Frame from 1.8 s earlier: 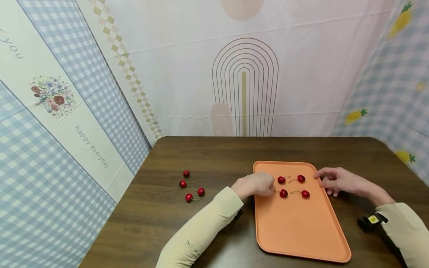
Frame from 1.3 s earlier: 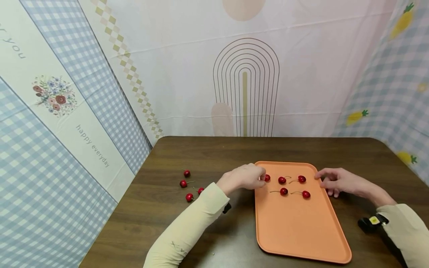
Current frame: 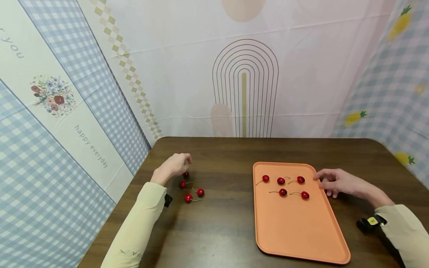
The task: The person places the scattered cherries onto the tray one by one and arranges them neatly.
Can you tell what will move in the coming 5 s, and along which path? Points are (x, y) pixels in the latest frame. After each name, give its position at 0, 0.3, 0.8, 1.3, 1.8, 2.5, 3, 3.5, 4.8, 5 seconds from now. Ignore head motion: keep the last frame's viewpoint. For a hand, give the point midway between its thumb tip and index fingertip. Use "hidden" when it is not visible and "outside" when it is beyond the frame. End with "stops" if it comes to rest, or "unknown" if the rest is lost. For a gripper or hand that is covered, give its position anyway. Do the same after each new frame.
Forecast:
red cherry with stem: (186, 175) (186, 175) (187, 174) (188, 170) (191, 167) (213, 163) (234, 163) (249, 169) (264, 189) (265, 191)
left hand: (190, 164) (185, 169) (184, 173) (182, 172) (187, 172) (208, 166) (228, 166) (243, 173) (259, 193) (260, 196)

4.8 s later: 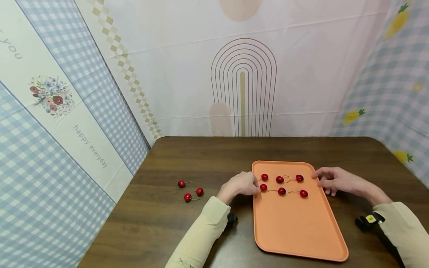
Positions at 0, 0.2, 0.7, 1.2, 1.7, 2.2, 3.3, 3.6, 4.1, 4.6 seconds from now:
red cherry with stem: (182, 184) (182, 184) (182, 184) (182, 184) (182, 184) hidden hidden (189, 182) (207, 181) (228, 181)
left hand: (258, 192) (259, 194) (260, 195) (257, 191) (234, 186) unknown

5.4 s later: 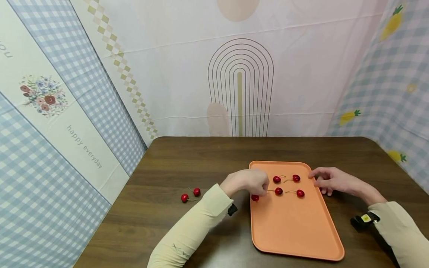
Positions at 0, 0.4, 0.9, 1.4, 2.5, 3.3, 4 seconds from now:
left hand: (262, 192) (268, 199) (268, 204) (269, 197) (228, 194) (194, 188) (190, 192)

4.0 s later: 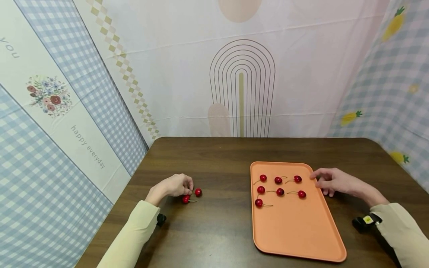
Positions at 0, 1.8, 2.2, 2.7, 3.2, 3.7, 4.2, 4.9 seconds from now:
red cherry with stem: (198, 192) (204, 172) (220, 181) (235, 180) (262, 182) (278, 195) (279, 205) hidden
left hand: (192, 192) (198, 181) (211, 178) (232, 173) (261, 173) (284, 189) (301, 201) (312, 207)

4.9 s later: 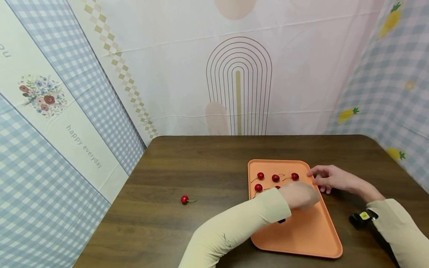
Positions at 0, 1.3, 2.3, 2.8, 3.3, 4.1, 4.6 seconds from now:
left hand: (310, 205) (301, 206) (279, 186) (244, 186) (213, 189) (194, 197) (196, 191)

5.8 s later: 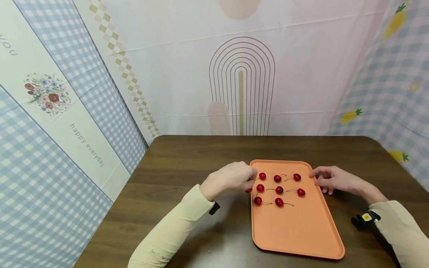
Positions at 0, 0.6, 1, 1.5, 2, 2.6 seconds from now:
red cherry with stem: (248, 190) (275, 191) (287, 195) hidden hidden (305, 209)
left hand: (251, 182) (279, 184) (295, 189) (322, 207) (329, 219) unknown

